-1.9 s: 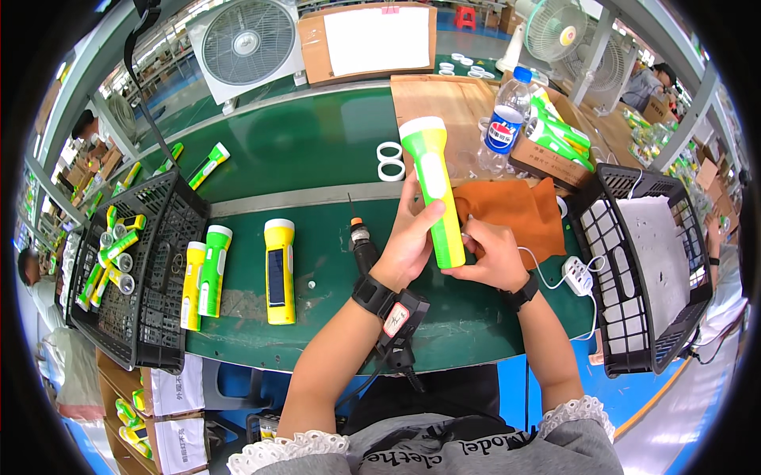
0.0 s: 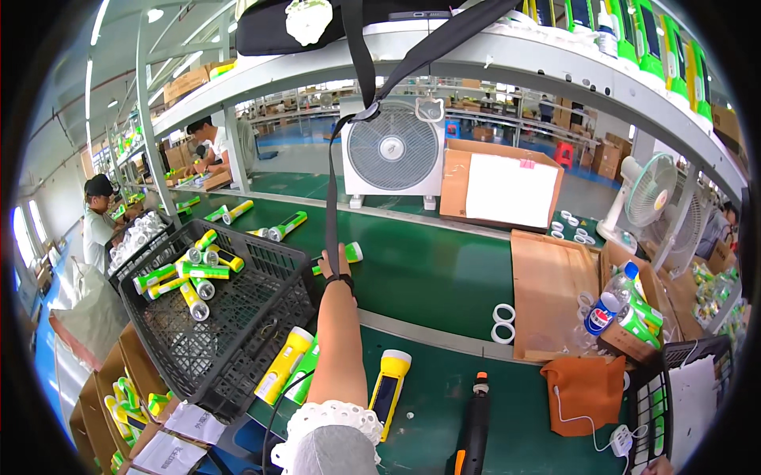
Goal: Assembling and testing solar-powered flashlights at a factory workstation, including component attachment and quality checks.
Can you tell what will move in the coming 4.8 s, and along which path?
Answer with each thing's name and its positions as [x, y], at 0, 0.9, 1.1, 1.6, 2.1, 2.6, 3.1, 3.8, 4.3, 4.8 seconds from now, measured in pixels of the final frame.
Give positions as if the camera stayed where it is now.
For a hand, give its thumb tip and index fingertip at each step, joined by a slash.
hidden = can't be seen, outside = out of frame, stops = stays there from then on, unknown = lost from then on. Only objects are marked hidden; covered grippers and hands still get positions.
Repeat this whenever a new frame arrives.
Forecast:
green and yellow flashlight: [339, 258] [542, 401] [558, 407] [552, 410] [552, 417] [544, 408] [567, 415] [581, 413] stops
white charging cable: [579, 418] [579, 418] [579, 418] [579, 418] [579, 418] [579, 418] [584, 418] [599, 421] [596, 431] [596, 432]
small thin metal tool: hidden [532, 408] [531, 413] [527, 426] [528, 433] [528, 440] [545, 421] [565, 394] stops
left hand: [340, 259]/[340, 249] [522, 334]/[535, 343] [529, 351]/[534, 357] [523, 364]/[521, 366] [514, 356]/[517, 361] [516, 355]/[517, 353] [537, 370]/[534, 369] [545, 404]/[539, 361] [538, 409]/[534, 365] [541, 409]/[538, 366]
right hand: [646, 468]/outside [508, 426]/[531, 384] [526, 428]/[540, 387] [507, 443]/[518, 404] [521, 453]/[513, 452] [509, 458]/[529, 435] [554, 390]/[563, 388] [554, 393]/[558, 385] [560, 389]/[562, 383] [559, 387]/[561, 381]

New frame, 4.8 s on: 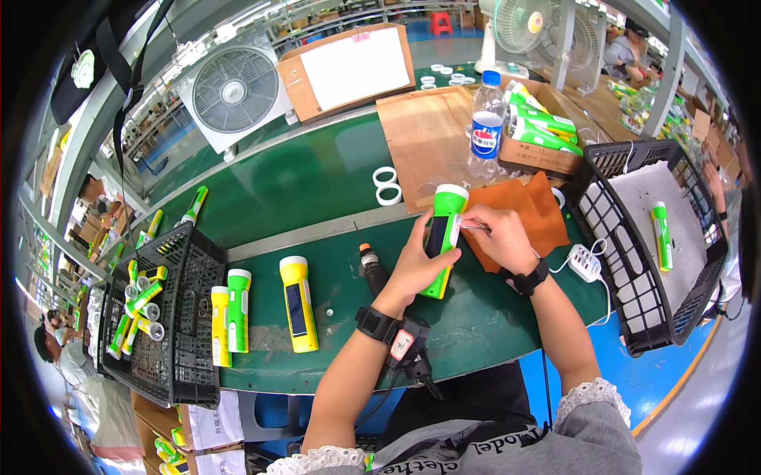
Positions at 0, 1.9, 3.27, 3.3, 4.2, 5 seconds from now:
green and yellow flashlight: [444, 240] [420, 214] [423, 221] [418, 217] [440, 211] [418, 215]
white charging cable: [537, 261] [499, 258] stops
left hand: [460, 254]/[436, 211] [415, 223]/[411, 194] [411, 214]/[433, 213] [407, 213]/[429, 210] [428, 219]/[439, 202] [397, 214]/[427, 214]
right hand: [468, 224]/[467, 217] [450, 268]/[458, 259] [457, 265]/[442, 262] [456, 265]/[441, 261] [457, 278]/[464, 284] [457, 261]/[456, 268]

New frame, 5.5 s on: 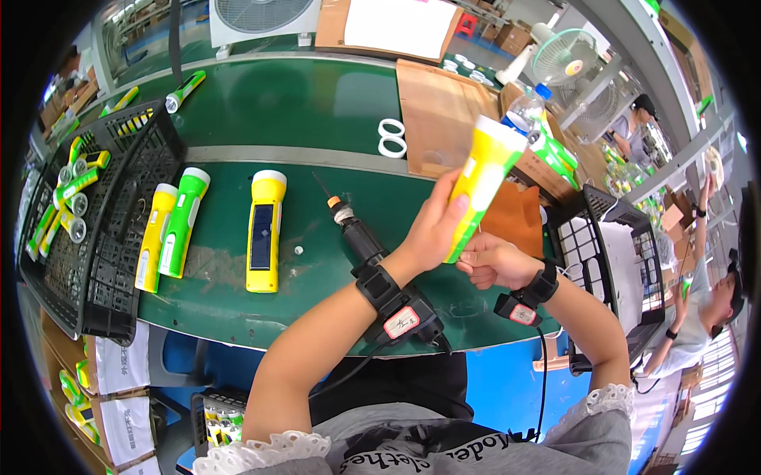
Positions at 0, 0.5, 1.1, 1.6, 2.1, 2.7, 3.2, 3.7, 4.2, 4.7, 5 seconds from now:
green and yellow flashlight: [480, 188] [434, 188] [457, 206] [462, 212] [465, 210] [464, 208] [464, 213] [461, 206] [472, 211] [449, 200] [448, 201]
small thin metal tool: hidden hidden [484, 178] hidden hidden [487, 185] hidden hidden hidden hidden [461, 268]
left hand: [469, 202]/[469, 163] [441, 182]/[448, 184] [472, 213]/[447, 156] [484, 235]/[455, 162] [484, 241]/[451, 163] [484, 233]/[439, 147] [449, 183]/[457, 168] [446, 177]/[448, 152] [462, 198]/[442, 152] [428, 167]/[460, 166] [431, 170]/[464, 186]
right hand: [460, 256]/[475, 271] [472, 260]/[469, 256] [501, 186]/[500, 179] [504, 198]/[507, 190] [504, 187]/[504, 178] [491, 192]/[498, 207] [501, 196]/[504, 187] [492, 183]/[485, 180] [499, 193]/[505, 203] [482, 264]/[482, 261] [473, 274]/[483, 275]

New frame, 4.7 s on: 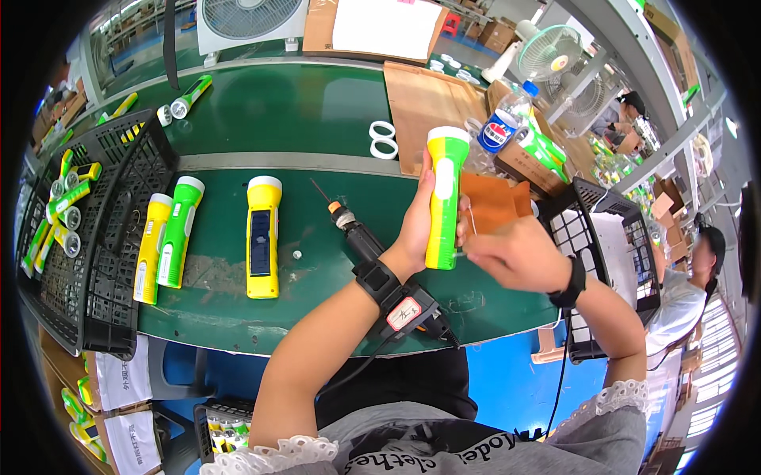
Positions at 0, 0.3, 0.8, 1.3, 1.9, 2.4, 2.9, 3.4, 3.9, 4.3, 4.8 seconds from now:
green and yellow flashlight: [444, 197] [442, 197] [442, 199] [447, 195] [440, 194] [444, 188] [420, 200] [407, 197] [437, 211] [482, 266] [584, 240]
small thin metal tool: hidden [458, 262] [460, 262] [461, 262] [466, 257] [470, 254] [480, 196] [462, 209] hidden hidden hidden
left hand: [421, 165]/[453, 163] [425, 168]/[457, 183] [428, 172]/[443, 173] [435, 171]/[428, 143] [423, 173]/[426, 153] [463, 186]/[441, 163] [406, 174]/[439, 186] [402, 169]/[438, 178] [405, 171]/[444, 170] [400, 169]/[429, 175] [418, 177]/[434, 187]
right hand: [479, 257]/[479, 254] [471, 267]/[480, 268] [461, 263]/[467, 263] [465, 266]/[465, 265] [472, 264]/[469, 261] [473, 251]/[488, 265] [454, 215]/[478, 221] [441, 240]/[468, 232] [439, 226]/[472, 215] [485, 247]/[528, 245] [589, 256]/[595, 247]

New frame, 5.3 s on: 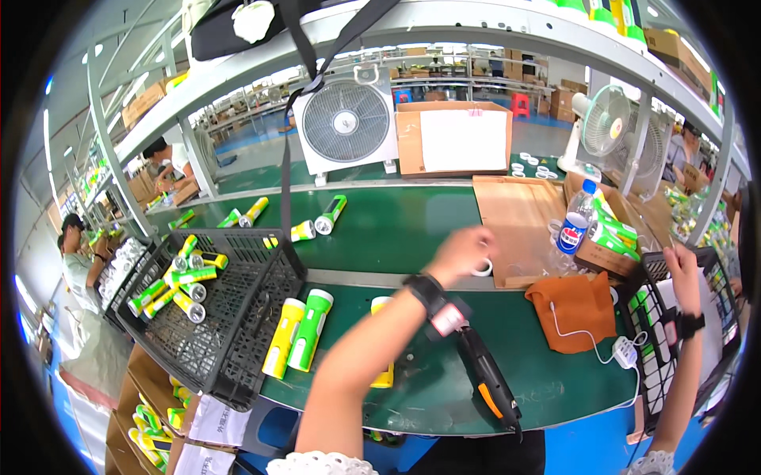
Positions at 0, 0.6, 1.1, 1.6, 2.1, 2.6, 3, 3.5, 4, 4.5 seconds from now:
green and yellow flashlight: [332, 214] [326, 214] [480, 204] [532, 298] [521, 312] [506, 302] [512, 303] [523, 305] [524, 308] [536, 315]
white charging cable: [578, 332] [578, 332] [578, 332] [578, 332] [578, 332] [578, 332] [578, 332] [593, 341] [593, 334] [597, 331]
small thin metal tool: hidden [506, 357] [556, 309] [550, 299] [545, 317] [539, 336] [534, 352] [555, 299] [560, 299] [562, 310]
left hand: [496, 247]/[490, 245] [326, 237]/[306, 219] [457, 185]/[445, 171] [525, 274]/[527, 274] [515, 286]/[515, 292] [494, 270]/[499, 278] [505, 277]/[501, 274] [521, 286]/[518, 282] [527, 294]/[518, 283] [526, 291]/[535, 294]
right hand: [666, 252]/[669, 264] [503, 360]/[513, 369] [532, 326]/[546, 318] [528, 319]/[542, 317] [517, 341]/[517, 327] [540, 374]/[538, 374] [529, 379]/[538, 349] [544, 302]/[552, 307] [553, 302]/[550, 287] [548, 308]/[547, 299]

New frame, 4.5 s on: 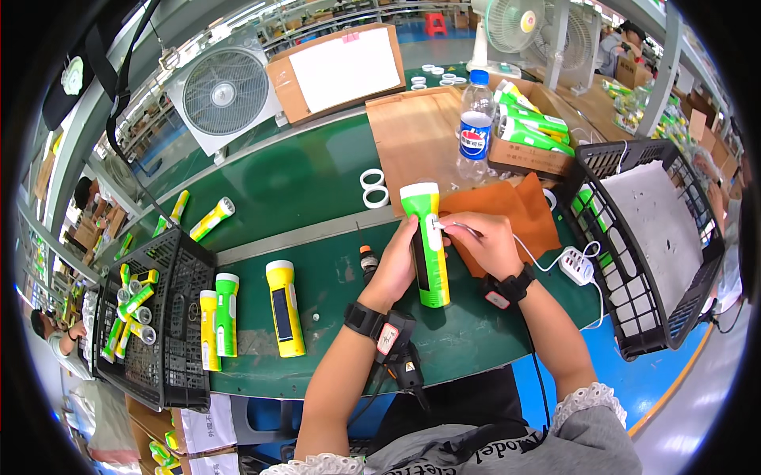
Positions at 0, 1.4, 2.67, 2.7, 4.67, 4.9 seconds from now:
green and yellow flashlight: [427, 245] [426, 250] [412, 231] [413, 232] [404, 233] [400, 231]
left hand: [416, 217]/[435, 216] [426, 217]/[434, 214] [428, 240]/[418, 198] [431, 241]/[419, 197] [409, 235]/[416, 201] [416, 239]/[412, 201]
right hand: [449, 230]/[445, 220] [449, 232]/[443, 225] [418, 273]/[430, 233] [418, 271]/[429, 226] [409, 281]/[430, 264] [408, 275]/[426, 258]

